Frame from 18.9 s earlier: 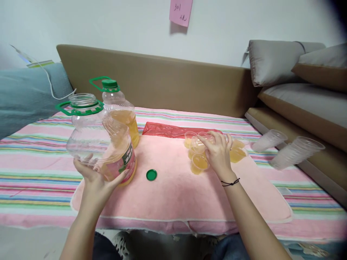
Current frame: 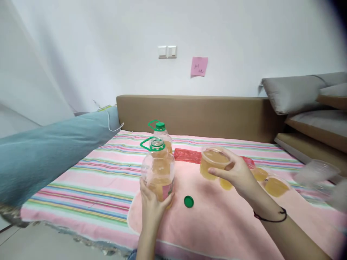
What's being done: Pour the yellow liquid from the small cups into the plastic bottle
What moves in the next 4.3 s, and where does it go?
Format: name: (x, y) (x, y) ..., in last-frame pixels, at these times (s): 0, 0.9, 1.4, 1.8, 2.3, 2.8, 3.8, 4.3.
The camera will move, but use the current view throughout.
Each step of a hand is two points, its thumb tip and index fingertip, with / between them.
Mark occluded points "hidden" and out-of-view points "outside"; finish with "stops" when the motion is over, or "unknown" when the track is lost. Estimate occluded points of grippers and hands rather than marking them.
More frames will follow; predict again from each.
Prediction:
open large plastic bottle with green handle: (158, 173) (163, 173) (163, 173) (164, 173) (163, 174) (159, 179) (161, 180) (161, 180)
clear plastic cup of yellow liquid: (213, 163) (173, 144) (172, 143) (172, 142) (172, 143) (169, 138) stops
left hand: (171, 190)/(139, 177) (172, 193)/(141, 183) (173, 194)/(141, 184) (173, 194)/(143, 183) (175, 194)/(142, 183) (153, 195)/(133, 186) (151, 196)/(142, 186) (153, 196)/(143, 186)
right hand: (204, 168)/(205, 151) (167, 149)/(166, 137) (166, 149)/(165, 137) (166, 150)/(164, 138) (165, 150)/(164, 138) (164, 146)/(161, 134) (168, 149)/(164, 136) (167, 148)/(163, 136)

